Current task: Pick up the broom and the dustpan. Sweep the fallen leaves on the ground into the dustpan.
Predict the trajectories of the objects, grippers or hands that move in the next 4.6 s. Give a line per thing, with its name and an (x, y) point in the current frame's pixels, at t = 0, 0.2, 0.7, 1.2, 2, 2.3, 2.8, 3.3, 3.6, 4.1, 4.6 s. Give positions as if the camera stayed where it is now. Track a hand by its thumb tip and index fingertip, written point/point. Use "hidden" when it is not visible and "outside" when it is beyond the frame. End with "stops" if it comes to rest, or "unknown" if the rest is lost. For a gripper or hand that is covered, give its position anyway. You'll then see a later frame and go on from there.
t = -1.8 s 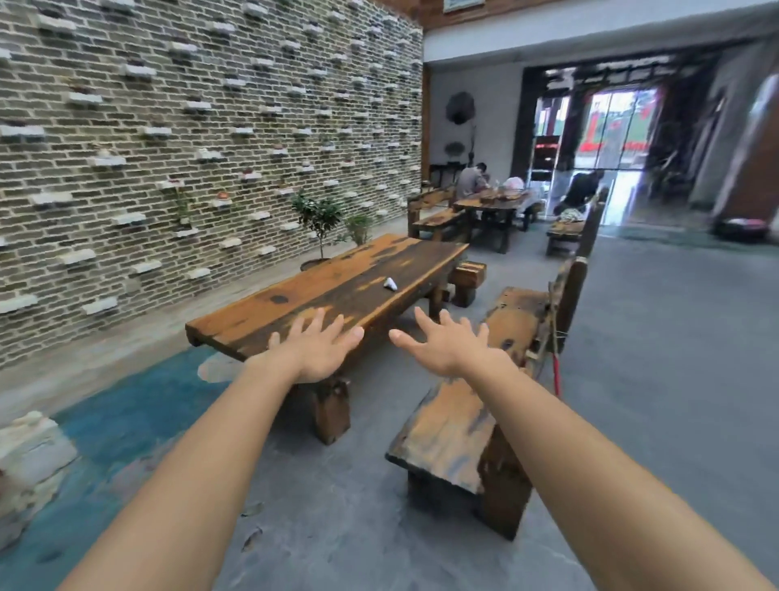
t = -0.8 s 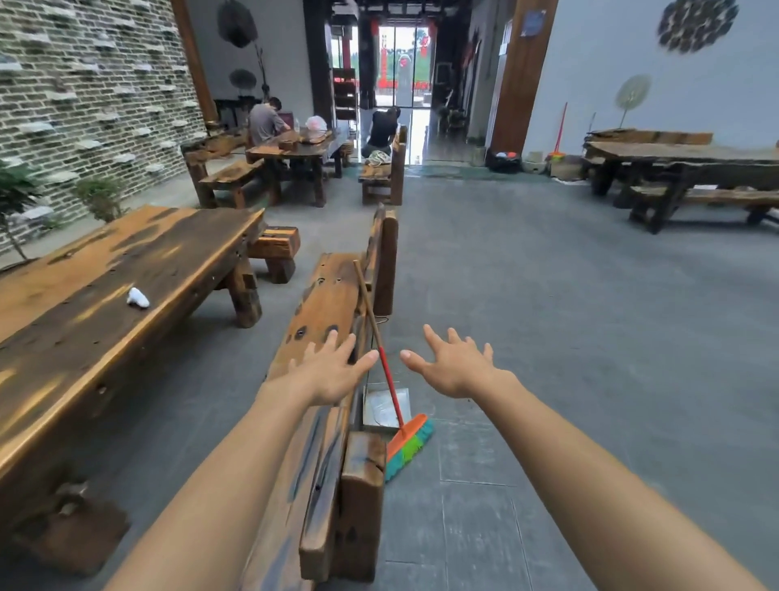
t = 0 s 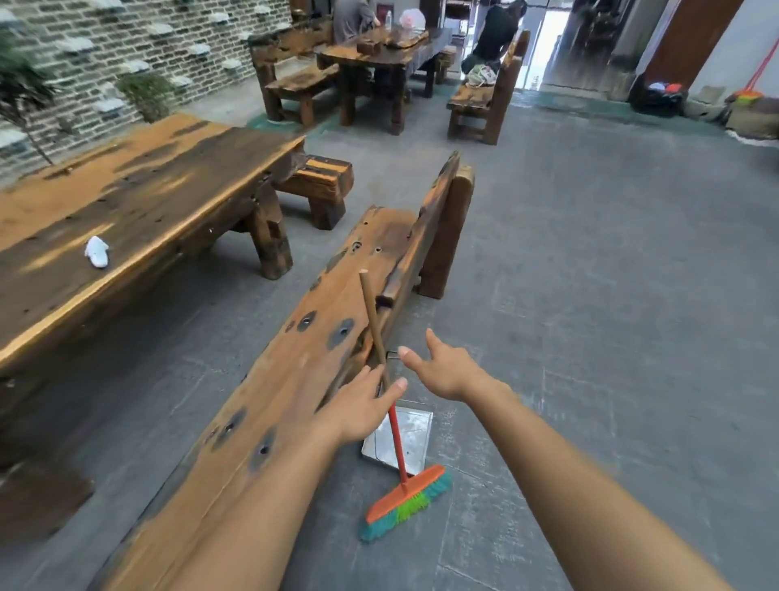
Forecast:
orange broom with wooden handle: (392, 412) (392, 412) (382, 390) (403, 453) (420, 440) (458, 462) (551, 350) (591, 139) (600, 71) outside hidden
long-handled metal dustpan: (399, 439) (399, 439) (399, 439) (399, 439) (388, 434) (395, 432) (463, 349) (460, 176) (409, 150) (207, 254) hidden
left hand: (407, 378)/(386, 359) (406, 360)/(391, 346) (360, 349)/(358, 347) (415, 363)/(409, 367) (401, 358)/(398, 360) (435, 343)/(428, 341) (472, 229)/(468, 227) outside unknown
right hand: (400, 345)/(430, 327) (379, 324)/(395, 314) (377, 283)/(368, 322) (406, 384)/(403, 374) (440, 367)/(445, 367) (471, 384)/(465, 384) (565, 328)/(562, 334) (670, 114)/(674, 126) (772, 2)/outside outside unknown

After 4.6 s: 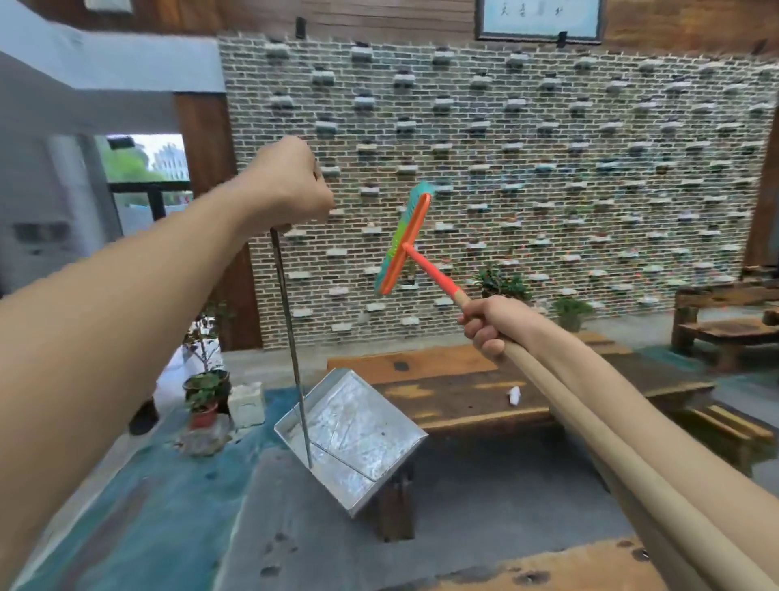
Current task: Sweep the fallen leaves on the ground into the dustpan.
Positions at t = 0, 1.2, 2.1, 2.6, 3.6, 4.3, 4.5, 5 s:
orange broom with wooden handle: (465, 303) (67, 374) outside outside outside outside outside (55, 568)
long-handled metal dustpan: (349, 440) outside outside outside outside outside outside outside
left hand: (306, 200)/(303, 201) outside outside outside outside outside outside outside
right hand: (466, 313)/(464, 319) (73, 378)/(65, 378) outside outside outside outside outside (67, 558)/(70, 561)

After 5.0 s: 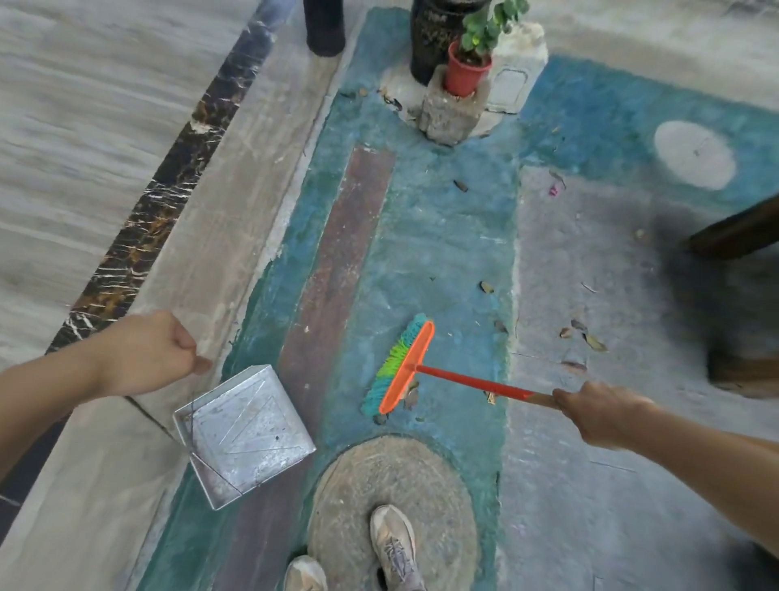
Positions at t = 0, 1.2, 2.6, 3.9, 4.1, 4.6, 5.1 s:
orange broom with wooden handle: (529, 396) (559, 313) (589, 383) (693, 355) (704, 371) (718, 366) (678, 390)
long-handled metal dustpan: (243, 435) (442, 309) (415, 213) (611, 240) (608, 251) (613, 241) (605, 219)
cluster of dry fallen leaves: (408, 396) (508, 363) (484, 338) (609, 313) (609, 313) (609, 313) (557, 338)
left hand: (204, 366)/(151, 363) (413, 270)/(402, 267) (430, 157)/(417, 126) (602, 211)/(607, 188) (602, 223)/(604, 203) (612, 208)/(612, 185) (618, 191)/(612, 169)
right hand: (574, 410)/(555, 398) (565, 327)/(558, 318) (629, 406)/(604, 385) (706, 375)/(689, 363) (731, 397)/(705, 397) (721, 374)/(711, 378) (679, 433)/(675, 428)

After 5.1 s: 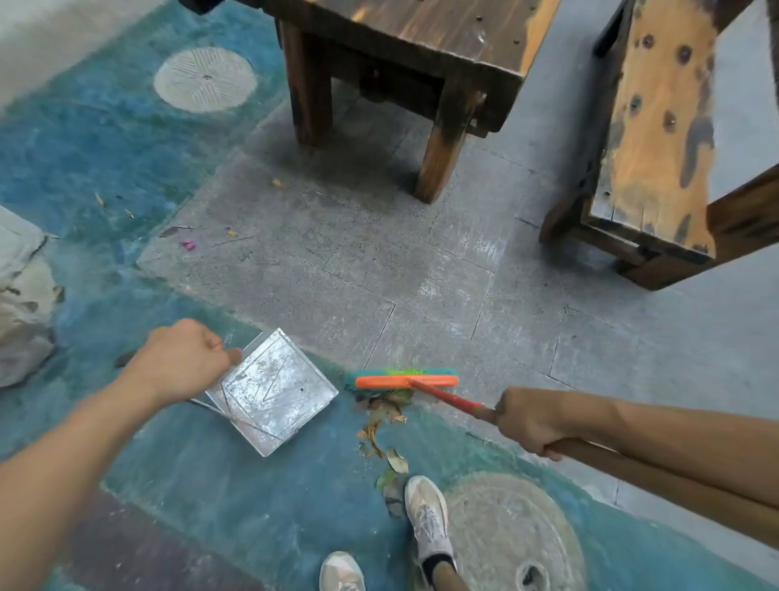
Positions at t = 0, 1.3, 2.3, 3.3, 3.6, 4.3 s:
orange broom with wooden handle: (489, 414) (475, 466) (225, 466) (313, 532) (271, 524) (418, 572)
long-handled metal dustpan: (270, 391) outside outside outside outside outside
cluster of dry fallen leaves: (385, 433) (371, 483) (371, 483) (371, 483) (371, 483) (378, 492)
left hand: (236, 352)/(201, 372) outside outside outside outside outside
right hand: (538, 462)/(531, 460) (513, 491)/(504, 495) (233, 471)/(249, 473) (344, 526)/(363, 522) (300, 536)/(261, 510) (476, 581)/(408, 552)

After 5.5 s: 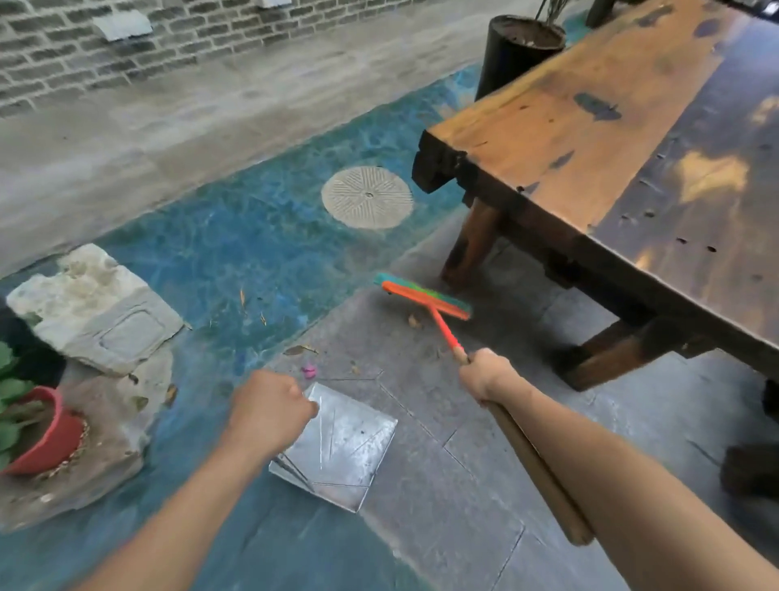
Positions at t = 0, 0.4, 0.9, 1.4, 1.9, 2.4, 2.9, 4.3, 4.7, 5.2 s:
orange broom with wooden handle: (464, 358) (493, 378) (451, 264) (277, 269) (322, 311) (295, 300) (265, 292) (199, 333) (260, 315) (152, 362)
long-handled metal dustpan: (335, 446) (307, 421) (287, 384) (218, 399) (170, 431) (112, 456) (135, 480) (112, 515) (110, 545) (100, 561)
left hand: (307, 409)/(282, 415) (293, 370)/(277, 366) (249, 360)/(236, 356) (175, 409)/(163, 415) (112, 421)/(81, 432) (48, 441)/outside (33, 543)/outside outside outside outside
right hand: (465, 365)/(469, 377) (514, 396)/(499, 390) (461, 266)/(456, 277) (284, 272)/(275, 268) (352, 303)/(324, 316) (317, 289)/(327, 302) (292, 288)/(260, 294) (209, 342)/(204, 334) (283, 312)/(269, 312) (156, 382)/(163, 383)

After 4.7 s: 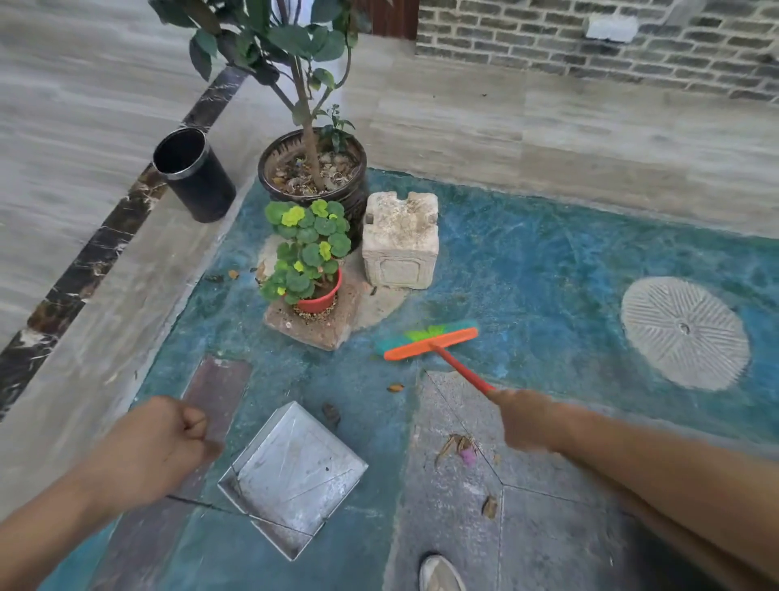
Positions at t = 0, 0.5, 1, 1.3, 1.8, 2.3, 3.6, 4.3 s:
orange broom with wooden handle: (493, 394) (401, 349) (385, 343) (404, 318) (432, 360) (506, 354) (379, 491) (486, 572)
long-handled metal dustpan: (292, 479) (281, 475) (233, 457) (218, 464) (243, 463) (269, 481) (147, 476) (166, 537)
left hand: (211, 452)/(169, 446) (176, 482)/(126, 469) (150, 471)/(113, 494) (140, 460)/(100, 454) (156, 463)/(123, 453) (182, 468)/(138, 465) (86, 431)/(41, 414) (127, 447)/(75, 454)
right hand: (513, 418)/(500, 395) (392, 368)/(393, 366) (363, 339)/(368, 337) (407, 343)/(412, 346) (437, 379)/(436, 366) (536, 375)/(504, 355) (384, 539)/(390, 486) outside

